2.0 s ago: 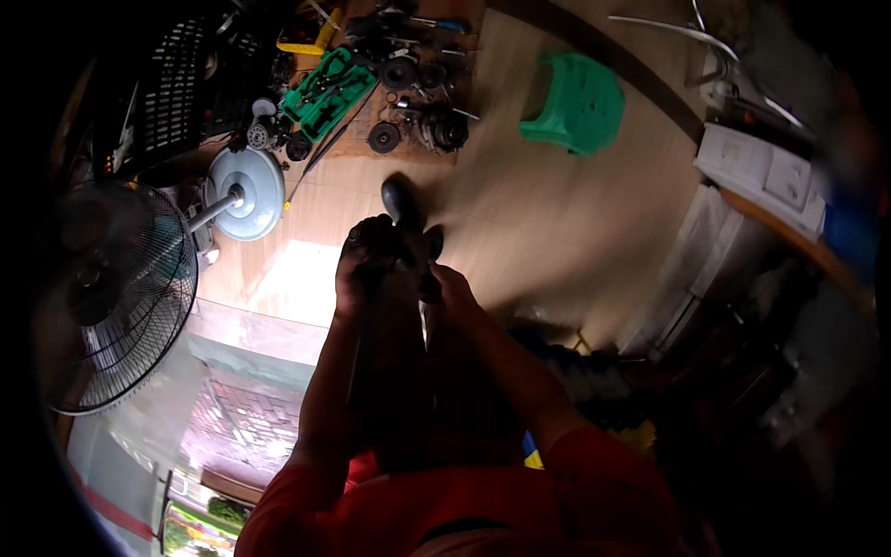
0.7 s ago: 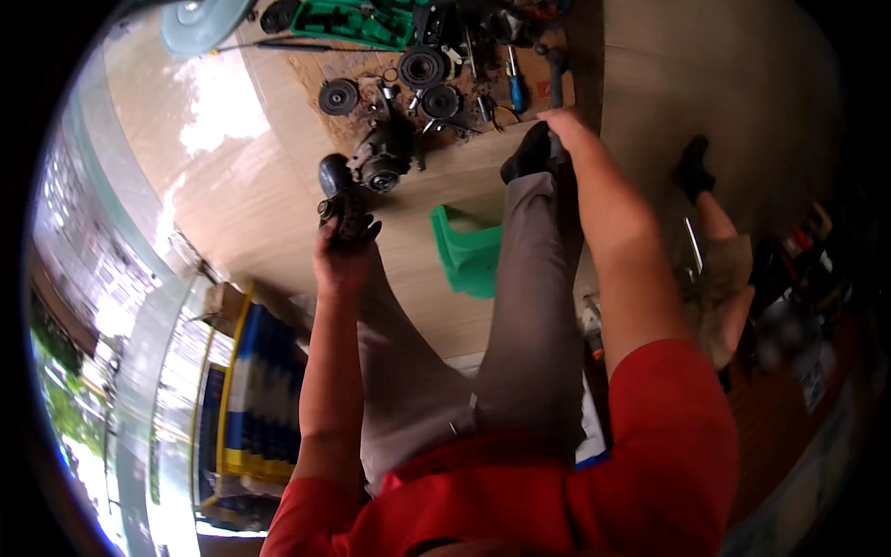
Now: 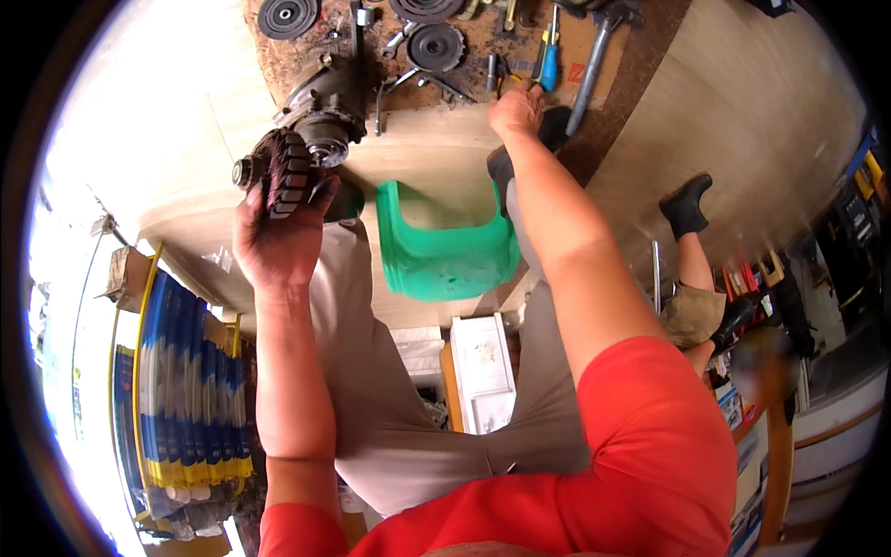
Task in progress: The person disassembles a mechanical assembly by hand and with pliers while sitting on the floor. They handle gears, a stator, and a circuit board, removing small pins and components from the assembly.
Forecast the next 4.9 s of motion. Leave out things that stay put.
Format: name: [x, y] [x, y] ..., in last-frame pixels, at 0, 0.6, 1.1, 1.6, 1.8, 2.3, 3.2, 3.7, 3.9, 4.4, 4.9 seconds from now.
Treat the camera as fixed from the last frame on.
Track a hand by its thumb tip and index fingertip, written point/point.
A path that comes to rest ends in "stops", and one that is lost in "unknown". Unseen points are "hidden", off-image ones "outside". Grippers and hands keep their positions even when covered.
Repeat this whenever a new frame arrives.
round motor rotor with copper windings: [281, 173] [132, 227] [166, 329] [172, 411] [167, 407] [153, 393] [108, 344] [98, 294] [151, 400] [133, 364] [127, 326]
left hand: [246, 202]/[277, 149] [111, 293]/[120, 197] [149, 356]/[139, 331] [148, 454]/[132, 453] [139, 458]/[130, 455] [117, 437]/[109, 432] [103, 373]/[84, 346] [85, 345]/[55, 301] [133, 427]/[118, 443] [118, 394]/[100, 388] [111, 349]/[104, 328]
right hand: [503, 96]/[523, 85] [504, 83]/[521, 68] [503, 45]/[501, 48] [522, 51]/[532, 49] [524, 69]/[535, 66] [514, 65]/[515, 65] [532, 62]/[539, 55] [558, 58]/[567, 55] [558, 54]/[569, 50] [551, 50]/[564, 41] [505, 72]/[511, 67]

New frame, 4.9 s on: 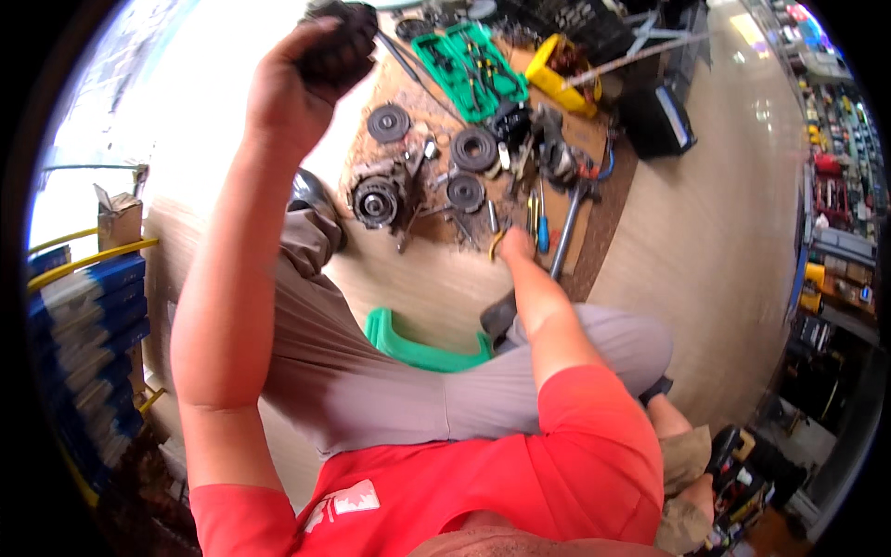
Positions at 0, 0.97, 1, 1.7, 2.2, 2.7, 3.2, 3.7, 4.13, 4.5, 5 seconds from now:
round motor rotor with copper windings: [337, 42] [477, 146] [473, 154] [456, 223] [451, 229] [448, 233] [454, 239] [455, 239] [456, 242] [453, 235] [447, 218]
yellow-handled pliers: [498, 241] [636, 195] [618, 193] [514, 200] [494, 219] [490, 220] [485, 231] [487, 235] [485, 240] [482, 235] [480, 217]
left hand: [321, 28]/[340, 23] [417, 110]/[487, 108] [416, 120]/[482, 118] [427, 191]/[465, 202] [427, 198]/[458, 214] [426, 199]/[455, 209] [435, 207]/[453, 221] [440, 208]/[454, 218] [441, 215]/[442, 217] [434, 207]/[441, 210] [423, 186]/[445, 191]
right hand: [505, 239]/[509, 239] [603, 161]/[607, 139] [595, 164]/[599, 141] [523, 229]/[500, 206] [513, 247]/[499, 220] [511, 247]/[494, 221] [511, 256]/[494, 237] [515, 259]/[500, 239] [513, 262]/[508, 246] [508, 262]/[504, 244] [503, 244]/[484, 224]

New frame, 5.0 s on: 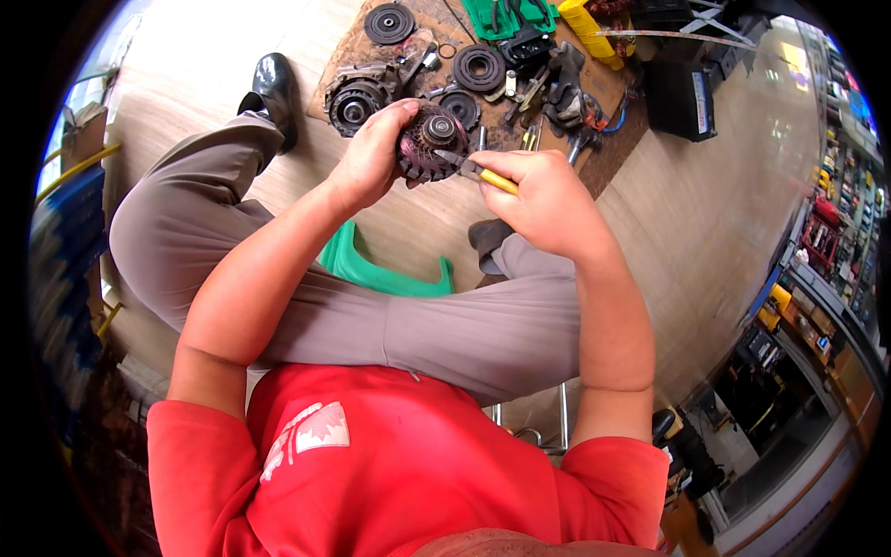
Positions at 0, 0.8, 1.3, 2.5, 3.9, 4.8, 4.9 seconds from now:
round motor rotor with copper windings: [432, 143] [435, 143] [426, 131] [418, 106] [418, 107] [434, 116] [435, 115]
yellow-handled pliers: [482, 173] [489, 170] [492, 156] [495, 156] [536, 138] [512, 147] [518, 139]
left hand: [411, 103]/[436, 113] [414, 107]/[432, 117] [405, 91]/[433, 110] [392, 79]/[428, 77] [391, 78]/[428, 72] [407, 82]/[450, 87] [409, 81]/[457, 89]
right hand: [493, 189]/[475, 161] [499, 186]/[488, 156] [501, 169]/[493, 139] [496, 169]/[494, 125] [502, 139]/[514, 136] [483, 142]/[492, 134] [484, 136]/[491, 134]

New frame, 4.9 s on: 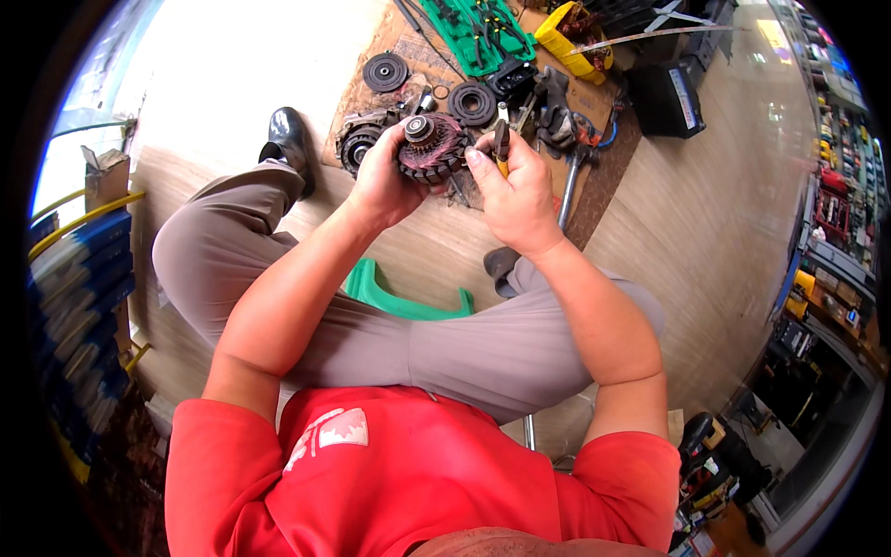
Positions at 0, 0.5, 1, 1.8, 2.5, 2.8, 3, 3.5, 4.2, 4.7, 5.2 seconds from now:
round motor rotor with copper windings: [430, 148] [443, 155] [443, 152] [439, 154] [451, 151] [452, 151] [455, 149] [452, 149] [448, 155] stops
yellow-handled pliers: [501, 156] [511, 164] [511, 161] [497, 162] [495, 152] [490, 180] [495, 172] [504, 169] [506, 172] [507, 172] [511, 167]
left hand: [405, 120]/[446, 123] [424, 132]/[441, 114] [396, 110]/[447, 112] [392, 109]/[444, 113] [406, 113]/[453, 117] [402, 113]/[449, 113] [404, 112]/[453, 113] [398, 107]/[457, 114] [395, 108]/[451, 115] [395, 110]/[451, 117] [400, 114]/[452, 121]
right hand: [472, 158]/[478, 155] [485, 159]/[496, 153] [484, 163]/[487, 162] [469, 172]/[466, 150] [470, 158]/[476, 157] [474, 158]/[472, 153] [486, 148]/[474, 150] [500, 138]/[486, 149] [500, 143]/[487, 152] [502, 144]/[484, 146] [491, 150]/[487, 151]

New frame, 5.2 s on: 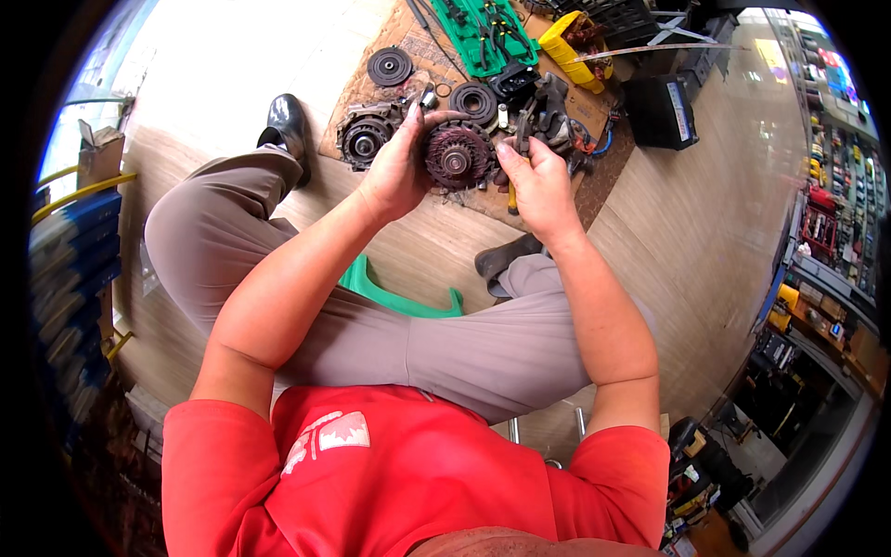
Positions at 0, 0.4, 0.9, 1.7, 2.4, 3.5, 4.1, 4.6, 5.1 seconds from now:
round motor rotor with copper windings: [457, 155] [458, 157] [460, 170] [461, 150] [460, 161] [453, 170] [460, 167] [476, 162] [471, 155]
yellow-handled pliers: [518, 164] [521, 162] [518, 165] [504, 177] [511, 186] [526, 185] stops
left hand: [413, 104]/[462, 116] [414, 105]/[462, 117] [428, 114]/[470, 129] [449, 122]/[465, 114] [443, 125]/[488, 151] [440, 136]/[490, 177] [448, 135]/[493, 176] [471, 154]/[478, 129] [480, 173]/[473, 117]
right hand: [500, 147]/[495, 147] [499, 149]/[497, 152] [487, 159]/[485, 153] [501, 152]/[487, 158] [499, 155]/[487, 164] [511, 151]/[502, 171] [511, 156]/[503, 166] [515, 154]/[501, 154] [511, 157]/[501, 158]

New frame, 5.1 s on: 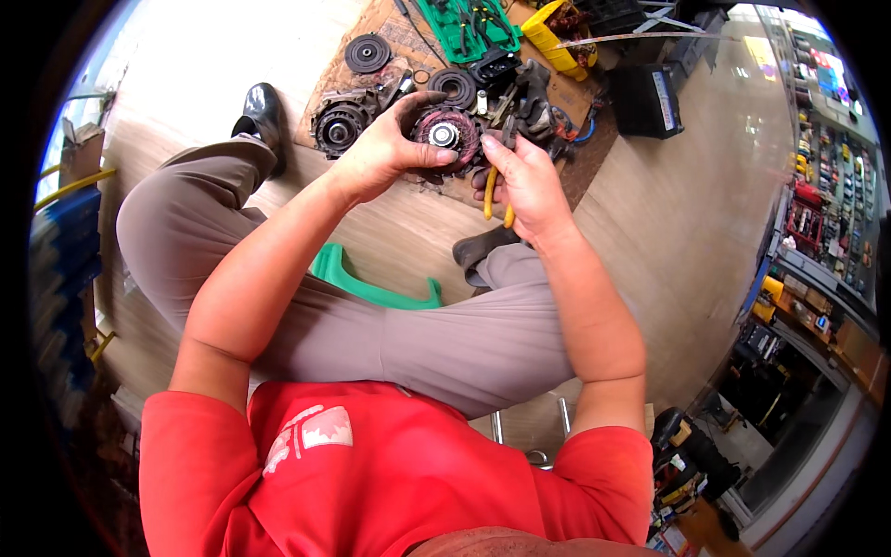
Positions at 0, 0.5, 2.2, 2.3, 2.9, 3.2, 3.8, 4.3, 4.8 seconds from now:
round motor rotor with copper windings: [444, 138] [446, 143] [426, 131] [424, 129] [428, 136] stops
yellow-handled pliers: [497, 170] [492, 171] [491, 164] [475, 180] [467, 186] [476, 176] [478, 175] [477, 175] [465, 188]
left hand: [453, 156]/[448, 100] [434, 119]/[450, 106] [407, 106]/[420, 102] [406, 104]/[420, 99] [410, 107]/[427, 104] [409, 104]/[425, 106] [409, 103]/[430, 110] [411, 106]/[436, 115] [409, 107]/[426, 105]
right hand: [487, 139]/[476, 141] [484, 144]/[473, 147] [484, 168]/[471, 164] [472, 181]/[458, 182] [464, 181]/[450, 188] [476, 172]/[462, 177] [477, 173]/[464, 178] [477, 173]/[462, 177] [466, 182]/[449, 190]

